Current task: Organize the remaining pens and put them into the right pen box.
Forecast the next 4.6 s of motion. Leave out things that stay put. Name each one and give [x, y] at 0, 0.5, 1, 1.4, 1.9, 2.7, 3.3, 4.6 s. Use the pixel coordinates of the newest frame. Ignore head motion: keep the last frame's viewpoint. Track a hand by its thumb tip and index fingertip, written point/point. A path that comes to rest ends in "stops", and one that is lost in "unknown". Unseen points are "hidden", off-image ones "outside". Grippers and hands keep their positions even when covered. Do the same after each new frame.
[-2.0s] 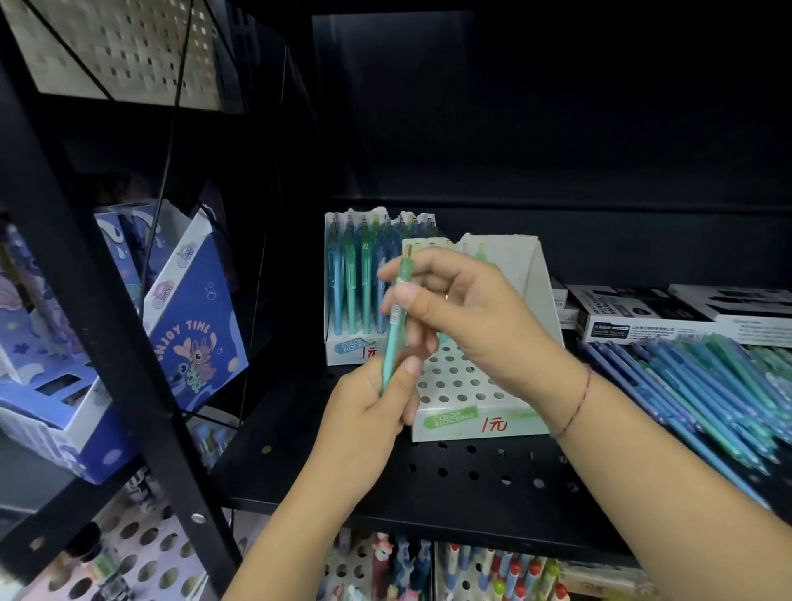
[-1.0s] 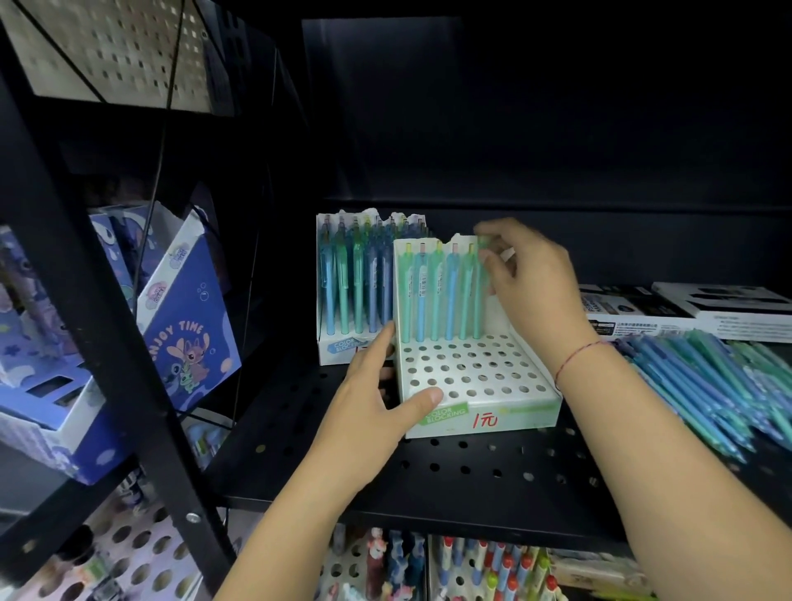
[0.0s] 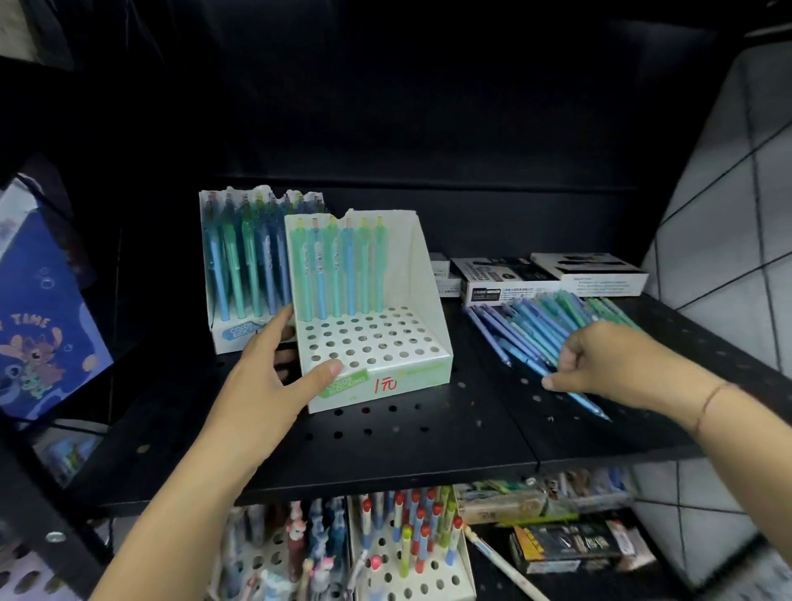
lavender pen: hidden hidden hidden hidden hidden [396, 276] [415, 212] [392, 261]
lavender pen: hidden hidden hidden hidden hidden [386, 273] [305, 247] [335, 261]
light blue pen: hidden hidden hidden hidden hidden [373, 266] [286, 242] [318, 257]
lavender pen: hidden hidden hidden hidden hidden [360, 247] [270, 233] [305, 247]
left hand: [344, 362]/[296, 294] [343, 361]/[296, 297] [343, 361]/[297, 297] [345, 362]/[298, 297] [344, 362]/[298, 297] [380, 297]/[407, 303] [300, 289]/[326, 300] [311, 307]/[330, 333]
right hand: [538, 383]/[567, 387] [519, 334]/[551, 334] [468, 329]/[516, 326] [463, 344]/[495, 334] [467, 343]/[491, 324] [351, 256]/[362, 269] [394, 191]/[431, 119] [379, 215]/[371, 206]

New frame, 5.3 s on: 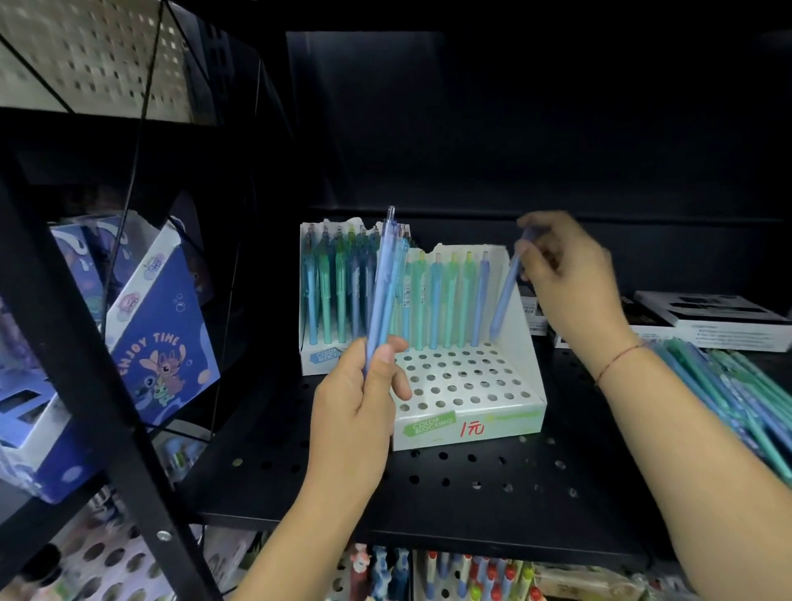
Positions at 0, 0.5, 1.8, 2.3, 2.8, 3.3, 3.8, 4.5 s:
lavender pen: [509, 285] [502, 288] [492, 296] [492, 296] [492, 296] hidden hidden hidden
light blue pen: [392, 297] [391, 295] [513, 274] [501, 304] stops
lavender pen: [380, 288] [379, 288] [370, 291] [368, 291] [416, 302] [516, 267] [496, 298] [489, 305]
left hand: [384, 343]/[411, 345] [382, 344]/[410, 344] [377, 341]/[403, 344] [374, 342]/[403, 348] [405, 356]/[431, 362] [435, 370]/[388, 307] [437, 379]/[375, 304] [435, 380]/[374, 306]
right hand: [523, 241]/[518, 225] [507, 248]/[513, 219] [533, 228]/[531, 213] [499, 258]/[502, 242] [487, 244]/[485, 234] [551, 214]/[532, 209] [501, 249]/[509, 224] [553, 236]/[549, 243]

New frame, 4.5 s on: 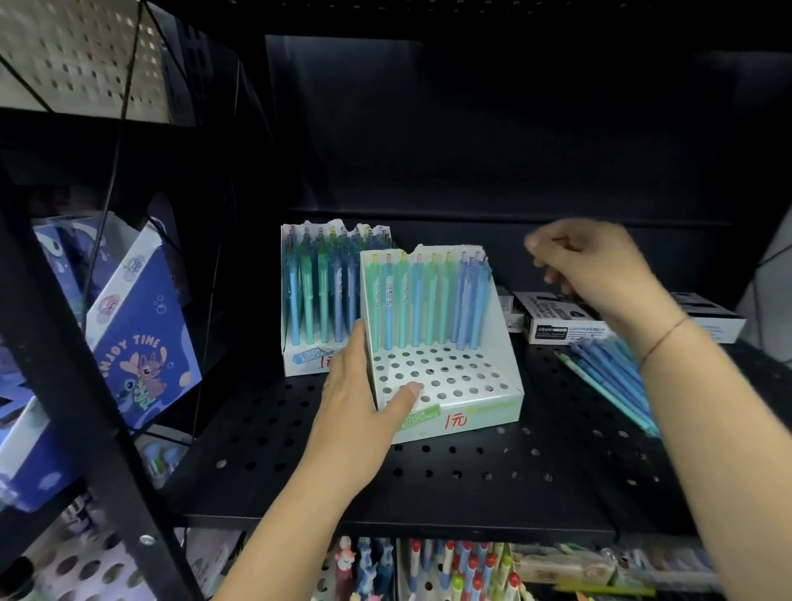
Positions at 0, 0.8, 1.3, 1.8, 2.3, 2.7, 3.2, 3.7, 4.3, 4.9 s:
light blue pen: hidden hidden hidden [626, 316] [589, 356] [569, 344] [472, 329] [471, 282] [455, 297] [448, 310]
lavender pen: hidden hidden hidden hidden [576, 347] [549, 333] [441, 311] [337, 296] [352, 303] [354, 303]
light blue pen: hidden hidden hidden hidden hidden [537, 327] [428, 307] [325, 295] [342, 301] [345, 302]
light blue pen: hidden hidden hidden hidden hidden [525, 323] [415, 309] [312, 297] [330, 303] [332, 303]
left hand: [418, 376]/[357, 306] [420, 379]/[360, 311] [419, 379]/[362, 312] [419, 378]/[361, 311] [420, 378]/[363, 313] [494, 375]/[472, 303] [434, 356]/[447, 392] [336, 332]/[361, 356] [346, 344]/[369, 365] [348, 347]/[371, 367]
right hand: [527, 237]/[523, 244] [562, 393]/[577, 358] [553, 369]/[588, 367] [568, 286]/[587, 305] [537, 341]/[545, 340] [514, 316]/[514, 329] [434, 292]/[432, 300] [445, 270]/[462, 243] [429, 302]/[446, 247] [443, 284]/[444, 250]

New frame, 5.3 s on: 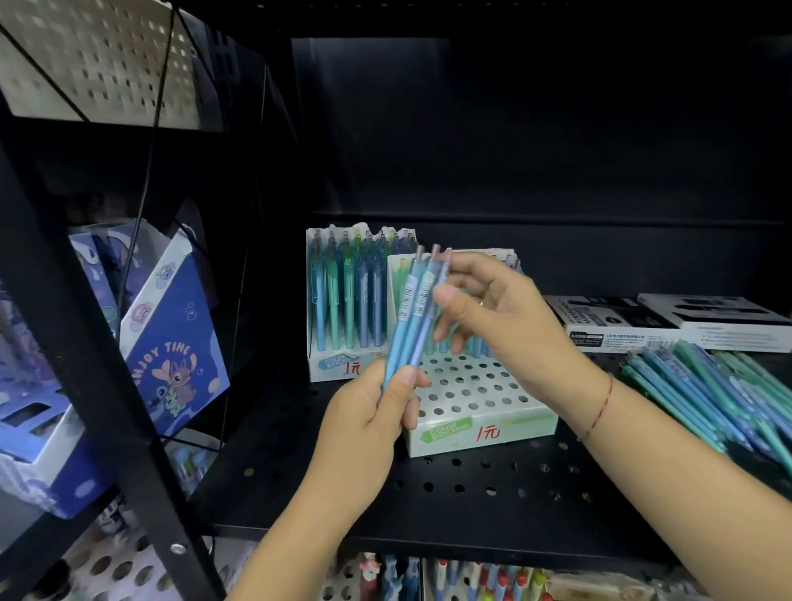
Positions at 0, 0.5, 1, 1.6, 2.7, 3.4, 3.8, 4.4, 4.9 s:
lavender pen: [428, 317] [496, 288] [473, 309] [468, 316] stops
light blue pen: [416, 316] [392, 309] [402, 315] [405, 316] [472, 306] [452, 315] stops
light blue pen: [402, 316] [380, 311] [390, 316] [392, 317] [387, 320] [395, 326] [410, 338] [458, 305] [444, 314]
left hand: [410, 366]/[434, 386] [384, 357]/[416, 368] [391, 361]/[419, 372] [394, 362]/[423, 373] [391, 360]/[416, 352] [400, 364]/[425, 360] [413, 367]/[433, 373] [443, 393]/[392, 322] [442, 397]/[390, 323]
right hand: [436, 290]/[428, 266] [515, 250]/[509, 233] [473, 287]/[479, 249] [472, 288]/[468, 258] [469, 283]/[487, 237] [453, 293]/[447, 255] [428, 302]/[410, 291] [464, 274]/[463, 260] [445, 288]/[446, 247]

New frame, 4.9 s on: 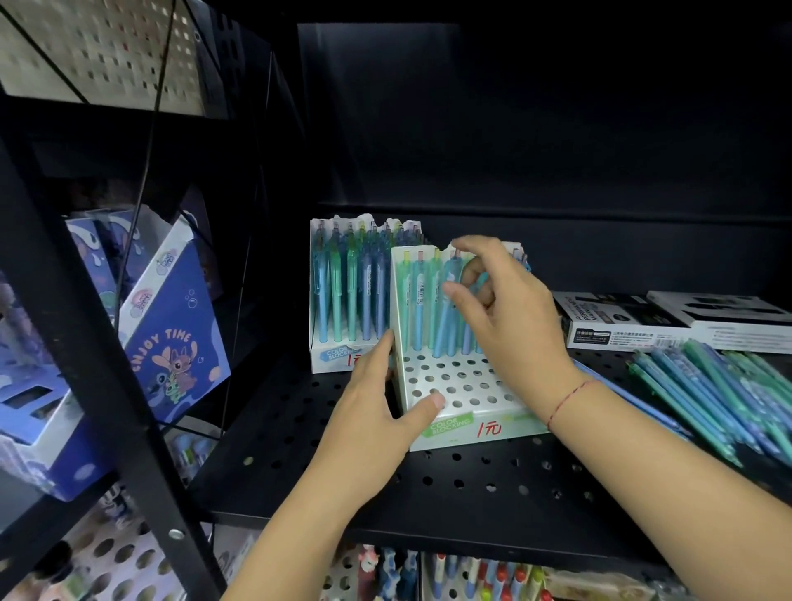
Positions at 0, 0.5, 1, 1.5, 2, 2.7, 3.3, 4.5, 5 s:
lavender pen: hidden hidden hidden [638, 410] [606, 336] [471, 252] [425, 311] stops
light blue pen: hidden hidden hidden [625, 403] [570, 344] [378, 294] [370, 299] [435, 293] [455, 279]
green pen: hidden hidden [611, 407] [611, 407] [541, 311] [361, 280] [357, 299] [350, 300] [352, 303]
left hand: [443, 390]/[392, 315] [444, 391]/[391, 316] [446, 394]/[395, 319] [445, 393]/[398, 319] [454, 348]/[455, 307] [386, 328]/[411, 345] [372, 341]/[404, 351] [360, 346]/[392, 344] [361, 347]/[392, 342]
right hand: [448, 280]/[451, 239] [464, 280]/[465, 240] [579, 391]/[596, 368] [579, 399]/[616, 379] [533, 312]/[549, 327] [459, 236]/[482, 158] [418, 292]/[412, 226] [454, 252]/[470, 208] [472, 247]/[498, 196]

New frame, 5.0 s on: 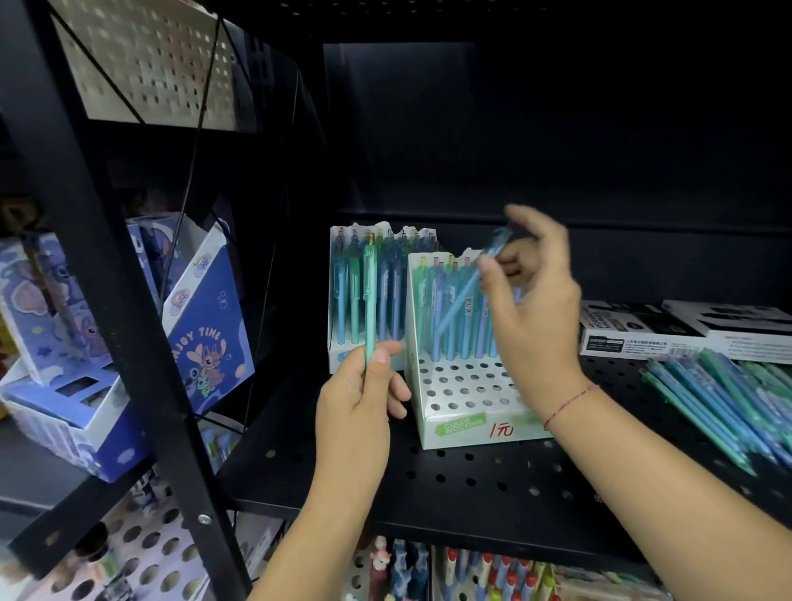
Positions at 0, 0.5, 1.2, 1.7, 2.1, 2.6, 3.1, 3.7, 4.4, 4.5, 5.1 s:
light blue pen: [469, 285] [464, 313] [464, 313] [464, 313] [464, 313] [464, 313] [464, 313] [464, 313] [464, 313] [464, 313] hidden
green pen: [370, 306] [378, 307] [417, 322] [488, 269] [444, 307] [448, 318] [448, 318] [448, 318] [448, 318] [448, 318] hidden
bunch of blue and green pens: hidden hidden hidden hidden hidden hidden [699, 410] [675, 409] [660, 384] [657, 357] [484, 311]
left hand: [379, 348]/[408, 344] [386, 350]/[415, 346] [417, 362]/[437, 378] [455, 396]/[412, 325] [453, 397]/[412, 325] [462, 397]/[422, 323] [478, 394]/[434, 327] [476, 396]/[434, 331] [475, 397]/[432, 334] [473, 388]/[430, 331] [475, 345]/[502, 367]
right hand: [486, 254]/[512, 206] [428, 295]/[423, 239] [417, 297]/[412, 256] [504, 242]/[532, 199] [444, 288]/[457, 225] [447, 290]/[444, 247] [662, 381]/[690, 361] [633, 408]/[670, 407] [622, 376]/[667, 374] [624, 350]/[660, 355] [454, 310]/[469, 317]

